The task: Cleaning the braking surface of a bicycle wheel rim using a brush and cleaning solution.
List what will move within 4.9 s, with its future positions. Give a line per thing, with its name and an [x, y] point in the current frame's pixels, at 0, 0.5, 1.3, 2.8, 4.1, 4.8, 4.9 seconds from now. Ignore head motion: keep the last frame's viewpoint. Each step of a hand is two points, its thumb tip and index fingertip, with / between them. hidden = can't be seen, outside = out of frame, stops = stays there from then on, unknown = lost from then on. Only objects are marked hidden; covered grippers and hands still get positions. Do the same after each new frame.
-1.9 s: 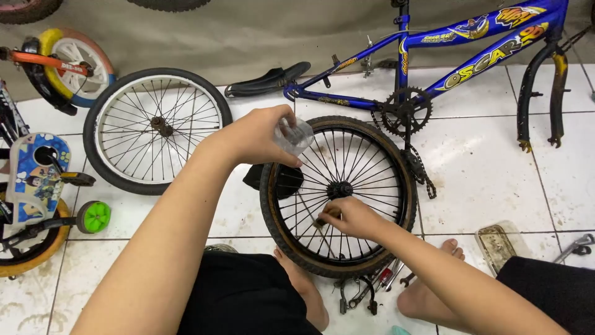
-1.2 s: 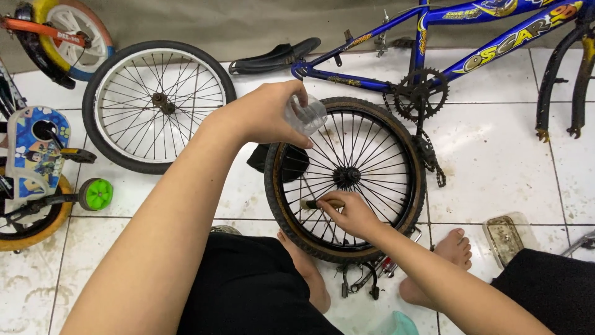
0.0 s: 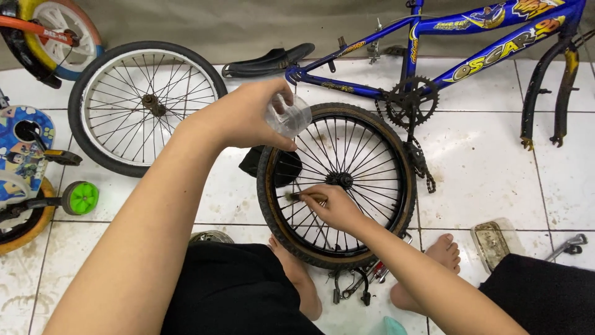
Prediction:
clear plastic cup: [289, 116] [291, 117] [303, 123] [308, 123] [305, 126] [291, 129] [292, 129]
wooden-handled paintbrush: [306, 196] [292, 180] [318, 153] [289, 181] [393, 144] [393, 207] [396, 200]
left hand: [293, 150]/[289, 108] [295, 151]/[292, 110] [303, 155]/[302, 104] [308, 157]/[308, 115] [307, 161]/[304, 114] [297, 165]/[295, 125] [299, 164]/[297, 124]
right hand: [302, 198]/[299, 194] [290, 175]/[287, 177] [311, 152]/[309, 152] [286, 193]/[287, 190] [389, 145]/[390, 142] [385, 212]/[390, 215] [391, 202]/[396, 208]

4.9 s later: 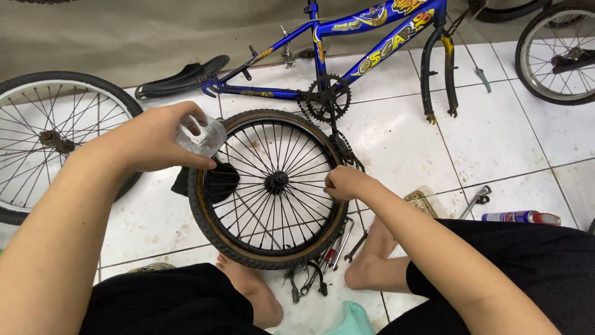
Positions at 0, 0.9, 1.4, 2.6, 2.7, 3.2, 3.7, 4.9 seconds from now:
clear plastic cup: [201, 136] [206, 133] [208, 132] [208, 130] [211, 129] [218, 130] [218, 130] [203, 137]
wooden-handled paintbrush: [331, 188] [283, 235] [257, 239] [232, 211] [229, 208] [241, 173] [257, 146] [304, 202]
left hand: [213, 169]/[207, 131] [215, 166]/[205, 126] [215, 166]/[206, 124] [214, 163]/[206, 121] [215, 163]/[208, 120] [219, 164]/[213, 105] [220, 163]/[216, 116] [215, 170]/[204, 128]
right hand: [326, 191]/[333, 195] [276, 233]/[281, 238] [256, 241]/[253, 240] [224, 210]/[227, 209] [222, 205]/[223, 205] [233, 172]/[230, 170] [244, 150]/[242, 146] [298, 208]/[298, 207]

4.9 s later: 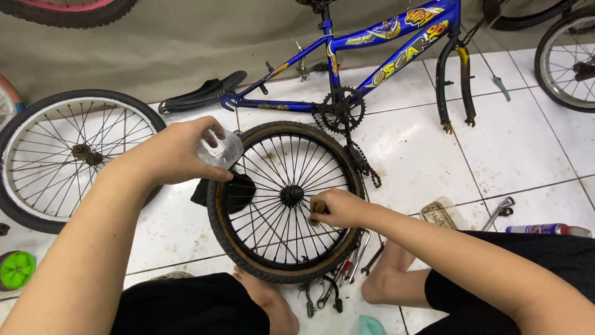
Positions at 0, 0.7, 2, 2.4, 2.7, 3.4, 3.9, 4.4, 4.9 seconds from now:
wooden-handled paintbrush: [317, 211] [298, 248] [297, 206] [294, 239] [302, 220] [306, 202] [313, 217] [315, 233] [310, 206]
right hand: [311, 218]/[312, 216] [295, 253]/[293, 253] [299, 217]/[298, 214] [292, 241]/[289, 241] [302, 223]/[299, 223] [304, 207]/[301, 205] [310, 222]/[308, 222] [313, 237]/[312, 236] [311, 209]/[306, 208]

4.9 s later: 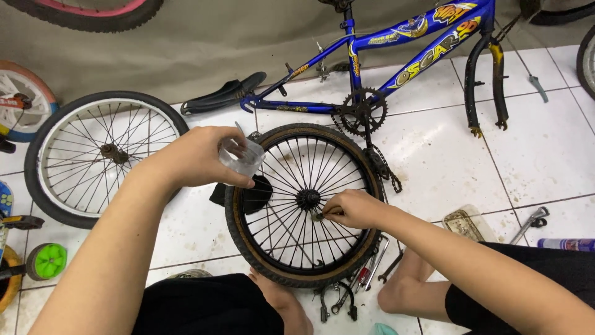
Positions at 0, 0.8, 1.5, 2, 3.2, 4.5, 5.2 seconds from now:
wooden-handled paintbrush: [328, 212] [332, 182] [327, 187] [319, 190] [313, 176] [298, 158] [296, 152]
left hand: [256, 187]/[245, 153] [253, 187]/[247, 151] [252, 186]/[247, 150] [251, 187]/[246, 150] [257, 198]/[249, 160] [253, 196]/[246, 151] [250, 198]/[245, 154]
right hand: [329, 216]/[324, 214] [330, 175]/[329, 182] [327, 186]/[324, 185] [314, 192]/[311, 189] [312, 173]/[309, 173] [296, 163]/[296, 159] [296, 150]/[295, 151]

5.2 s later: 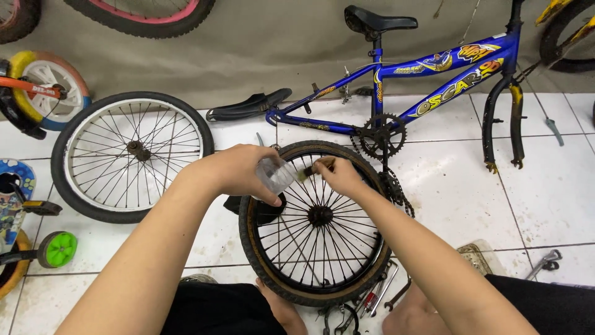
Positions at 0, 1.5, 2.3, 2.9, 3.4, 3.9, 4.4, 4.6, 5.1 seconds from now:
wooden-handled paintbrush: [316, 167] [366, 269] [378, 213] [361, 237] [342, 271] [356, 237] [376, 243] [370, 254] [371, 247]
left hand: [280, 208]/[276, 165] [287, 206]/[282, 165] [285, 207]/[278, 166] [279, 204]/[273, 165] [278, 199]/[277, 155] [277, 199]/[276, 153] [279, 202]/[279, 159] stops
right hand: [317, 166]/[315, 167] [363, 275]/[360, 271] [376, 219]/[373, 215] [359, 240]/[355, 237] [340, 274]/[335, 272] [357, 248]/[354, 243] [369, 244]/[375, 248] [365, 253]/[364, 253] [366, 250]/[366, 250]

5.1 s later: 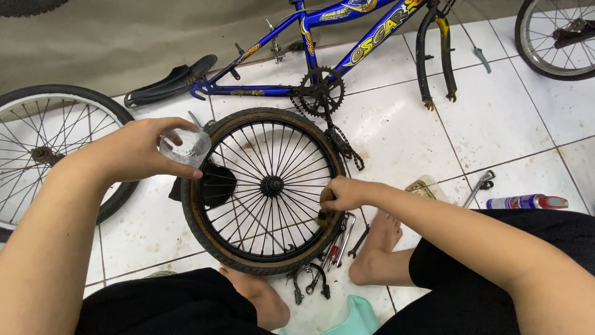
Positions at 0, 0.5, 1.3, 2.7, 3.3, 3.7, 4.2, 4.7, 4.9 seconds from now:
clear plastic cup: [185, 147] [186, 146] [198, 143] [193, 144] [183, 147] [180, 148] [186, 148] [244, 148] [287, 150]
wooden-handled paintbrush: [325, 204] [335, 174] [280, 121] [254, 234] [326, 217] [337, 198] [324, 145] [330, 103] [349, 120]
left hand: [201, 177]/[198, 134] [201, 175]/[202, 136] [206, 179]/[201, 126] [202, 179]/[196, 127] [197, 179]/[191, 129] [194, 179]/[196, 136] [202, 180]/[195, 133] [246, 173]/[247, 126] [284, 177]/[287, 135]
right hand: [321, 208]/[322, 208] [334, 179]/[333, 179] [279, 125]/[277, 119] [258, 241]/[255, 238] [322, 222]/[321, 223] [331, 202]/[335, 204] [326, 154]/[324, 147] [346, 86]/[330, 92] [360, 112]/[344, 113]

